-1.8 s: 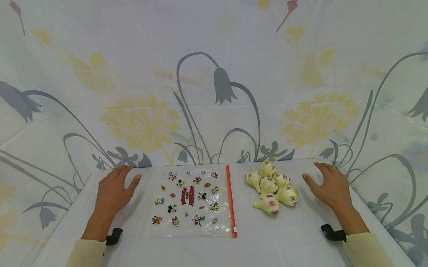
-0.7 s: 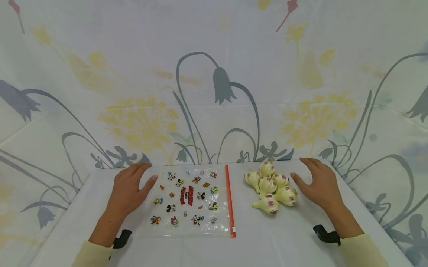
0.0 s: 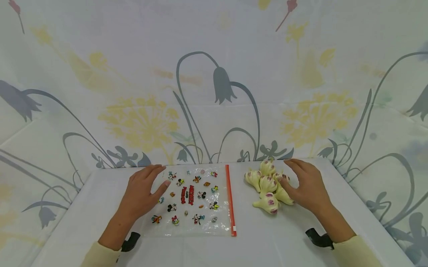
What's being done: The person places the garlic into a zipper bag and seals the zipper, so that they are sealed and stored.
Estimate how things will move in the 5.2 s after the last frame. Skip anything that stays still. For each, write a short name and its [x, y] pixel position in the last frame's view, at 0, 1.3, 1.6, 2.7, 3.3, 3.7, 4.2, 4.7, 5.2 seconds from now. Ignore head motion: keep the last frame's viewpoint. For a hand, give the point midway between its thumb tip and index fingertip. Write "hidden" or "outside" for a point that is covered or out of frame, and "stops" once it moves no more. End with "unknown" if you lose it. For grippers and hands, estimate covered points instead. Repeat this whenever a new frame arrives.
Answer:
left hand: [169, 175] [200, 194] [207, 200] [217, 230] [216, 232] [216, 231] [216, 231] [217, 228] [232, 219]
right hand: [283, 170] [259, 184] [251, 189] [235, 201] stops

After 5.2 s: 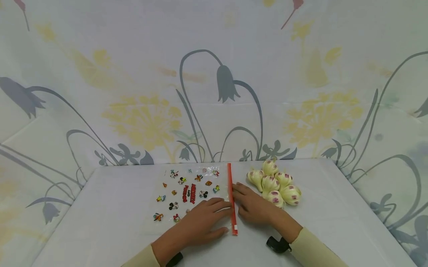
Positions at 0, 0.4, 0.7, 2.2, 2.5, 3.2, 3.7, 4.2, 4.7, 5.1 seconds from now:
left hand: [233, 219] [236, 214] [237, 210] [237, 228] unknown

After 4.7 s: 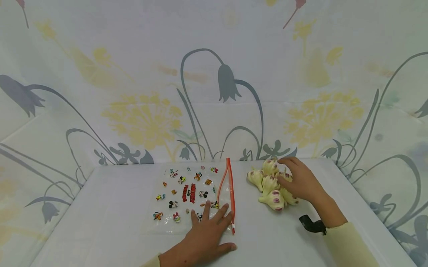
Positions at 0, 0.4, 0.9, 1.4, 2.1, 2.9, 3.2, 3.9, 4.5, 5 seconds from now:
white garlic bulb with purple marks: [286, 178] [287, 177] [285, 177] [286, 176] [287, 173] [270, 172] [253, 177] [232, 182] [225, 183] [223, 180]
right hand: [279, 169] [281, 171] [279, 176] [282, 173] [283, 169] [268, 171] [253, 175] [231, 180] [224, 180] [224, 177]

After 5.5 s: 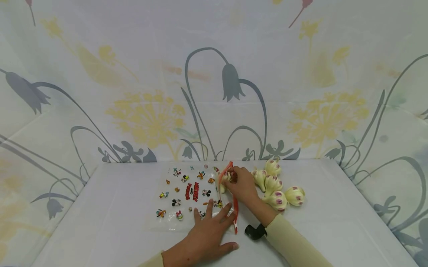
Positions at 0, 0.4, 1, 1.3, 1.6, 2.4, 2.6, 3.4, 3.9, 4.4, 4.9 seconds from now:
white garlic bulb with purple marks: [224, 180] [218, 176] [214, 175] stops
white garlic bulb with purple marks: [278, 200] [278, 200] [278, 200] [278, 200] [278, 200] [278, 200] [278, 200] [278, 200] [270, 199] stops
right hand: [228, 177] [227, 176] [229, 180] [232, 181] [233, 184] [248, 191] [251, 192] [266, 199] [272, 201] stops

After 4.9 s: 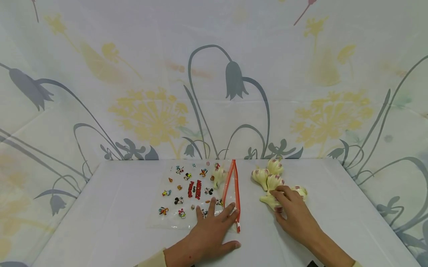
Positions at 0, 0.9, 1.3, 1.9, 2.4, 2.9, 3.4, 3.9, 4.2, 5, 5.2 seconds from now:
white garlic bulb with purple marks: [272, 200] [261, 199] [253, 197] [242, 191] [236, 188] [231, 183] [225, 180] [221, 177] stops
right hand: [273, 201] [262, 198] [254, 195] [244, 190] [237, 185] [236, 181] [232, 179] [229, 177] [228, 176] [234, 180] [235, 181]

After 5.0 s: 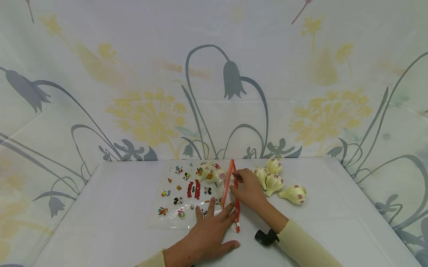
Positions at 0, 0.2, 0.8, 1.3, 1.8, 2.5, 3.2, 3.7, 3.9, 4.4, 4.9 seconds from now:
white garlic bulb with purple marks: [296, 194] [296, 194] [296, 194] [296, 194] [296, 194] [296, 194] [293, 195] [293, 196] [293, 195] [291, 197] [282, 194]
right hand: [233, 179] [235, 181] [243, 186] [252, 189] [266, 192] [287, 192] [293, 192] [294, 193] [294, 193] [292, 195] [286, 193]

